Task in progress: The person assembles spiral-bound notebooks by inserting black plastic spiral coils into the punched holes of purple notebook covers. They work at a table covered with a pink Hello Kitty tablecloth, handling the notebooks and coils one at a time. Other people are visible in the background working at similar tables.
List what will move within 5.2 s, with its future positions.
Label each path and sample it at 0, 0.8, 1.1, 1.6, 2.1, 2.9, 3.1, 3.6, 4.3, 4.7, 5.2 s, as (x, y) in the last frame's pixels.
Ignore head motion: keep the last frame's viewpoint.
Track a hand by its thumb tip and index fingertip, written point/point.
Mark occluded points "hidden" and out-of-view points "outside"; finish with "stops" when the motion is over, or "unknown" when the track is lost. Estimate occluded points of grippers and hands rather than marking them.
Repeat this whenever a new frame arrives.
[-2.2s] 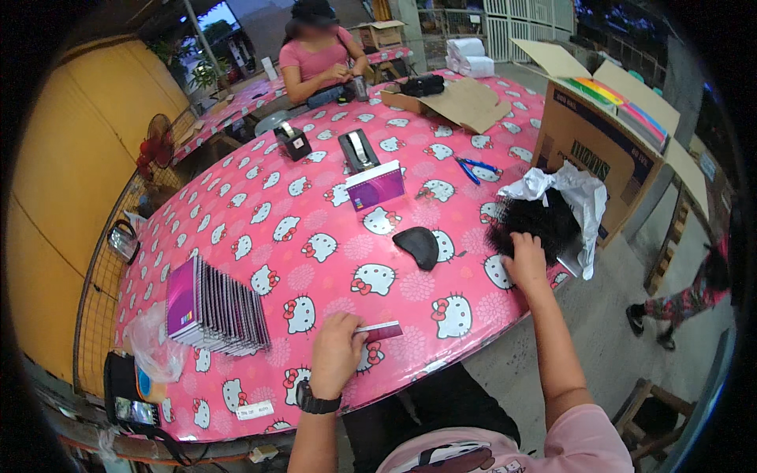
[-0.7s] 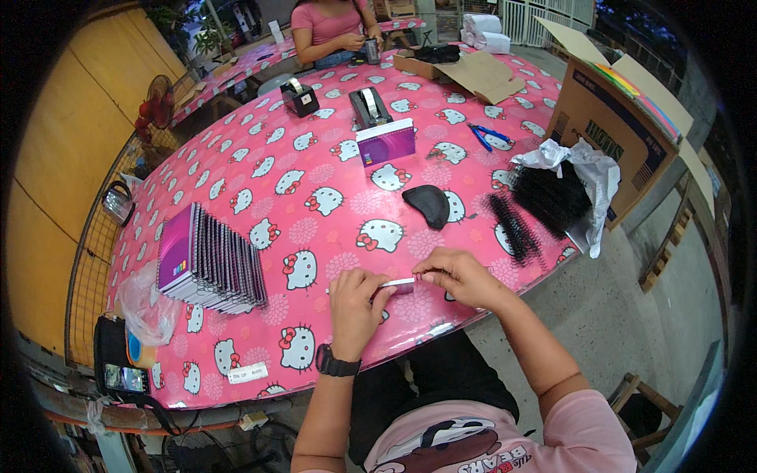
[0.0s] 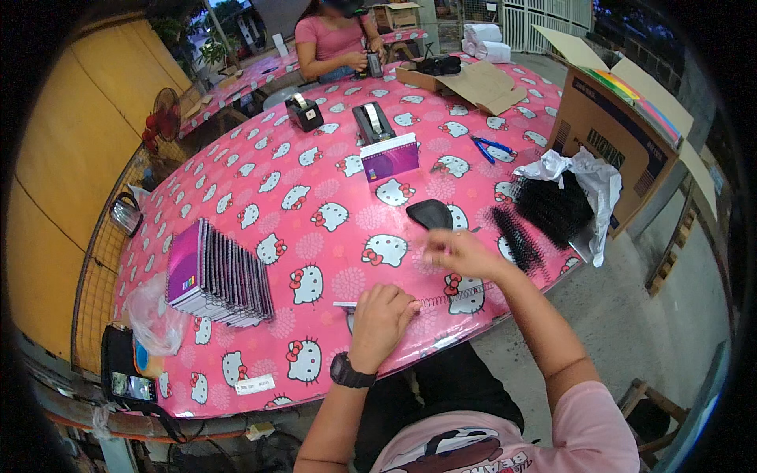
purple notebook: (376, 310) (376, 309) (381, 312) (385, 310) (384, 304) (392, 312) (393, 308) (393, 305) (374, 332) (366, 334) (353, 337)
black spiral coil: (450, 297) (448, 302) (450, 308) (430, 308) (399, 302) (393, 303) (393, 302) (398, 289) (374, 309) (366, 311) (351, 310)
black curved rubber pad: (431, 215) (421, 237) (438, 288) (420, 300) (408, 291) (389, 280) (381, 281) (423, 259) stops
left hand: (419, 311)/(412, 297) (417, 311)/(408, 294) (403, 315)/(386, 306) (402, 314)/(382, 281) (377, 307)/(361, 288) (360, 299)/(356, 283) (359, 299)/(357, 284) (357, 295)/(355, 282) (355, 306)/(350, 301) (348, 308)/(339, 305) (325, 305)/(320, 298)
right hand: (428, 262)/(417, 238) (425, 262)/(420, 226) (448, 290)/(428, 282) (431, 299)/(415, 289) (415, 297)/(404, 283) (396, 287)/(384, 276) (390, 294)/(380, 279) (418, 275)/(415, 248) (358, 305)/(363, 296) (353, 307)/(356, 300) (342, 310)/(339, 290)

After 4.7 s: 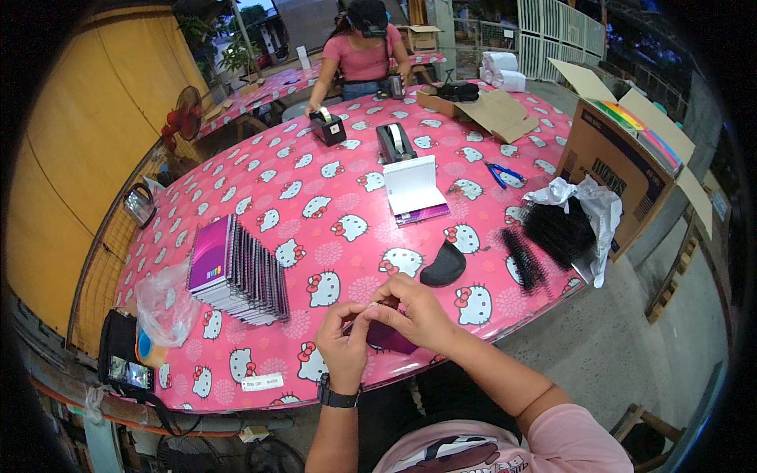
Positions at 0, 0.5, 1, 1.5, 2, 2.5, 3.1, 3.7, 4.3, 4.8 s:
purple notebook: (386, 333) (373, 335) (190, 250) (219, 250) (210, 252) stops
black spiral coil: (386, 313) (372, 311) (201, 229) (237, 247) (228, 247) stops
black curved rubber pad: (445, 267) (445, 267) (444, 265) (442, 265) (465, 248) stops
purple notebook: (419, 208) (419, 208) (419, 208) (419, 208) (419, 208) (419, 208) (419, 208) (409, 212) (413, 223) (414, 225)
left hand: (369, 310)/(360, 307) (347, 305)/(342, 299) (174, 189)/(178, 190) (246, 236)/(234, 210) (297, 207)/(281, 175) (350, 256)/(346, 245) (357, 260)/(353, 250) (357, 262)/(353, 252) (359, 259)/(354, 249) (363, 259)/(357, 249)
right hand: (375, 308)/(377, 302) (364, 310)/(362, 292) (427, 288)/(426, 268) (438, 284)/(447, 248) (440, 217)/(434, 201) (421, 178)/(427, 157) (421, 179)/(420, 172) (420, 210)/(427, 188) (426, 231)/(435, 210) (426, 232)/(438, 211)

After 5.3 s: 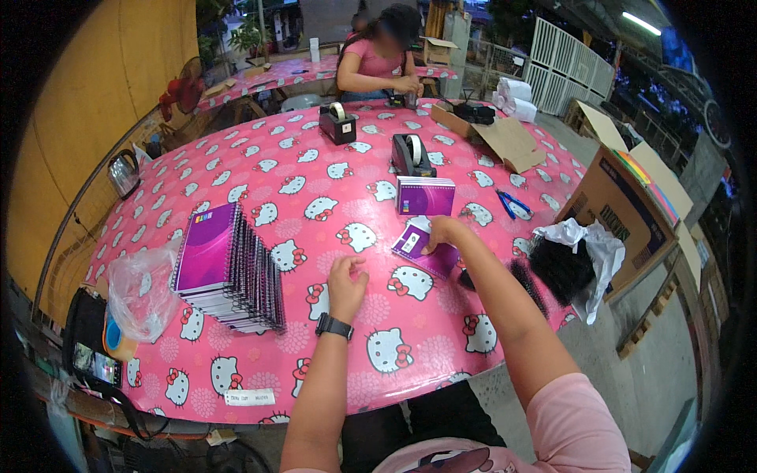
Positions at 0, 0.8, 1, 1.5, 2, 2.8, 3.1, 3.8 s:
purple notebook: (426, 251) (403, 277) (403, 284) (405, 286) (396, 320) (410, 358) (406, 357) (418, 348)
left hand: (366, 272)/(361, 261) (390, 288)/(368, 266) (389, 297)/(363, 266) (391, 298)/(370, 266) (404, 376)/(391, 334) (385, 361)/(369, 340) (385, 363)/(362, 341) (393, 356)/(408, 342)
right hand: (426, 259)/(431, 228) (402, 282)/(405, 261) (403, 290)/(403, 267) (403, 290)/(403, 262) (408, 334)/(397, 299) (422, 357)/(417, 339) (416, 343)/(415, 342) (508, 284)/(518, 275)

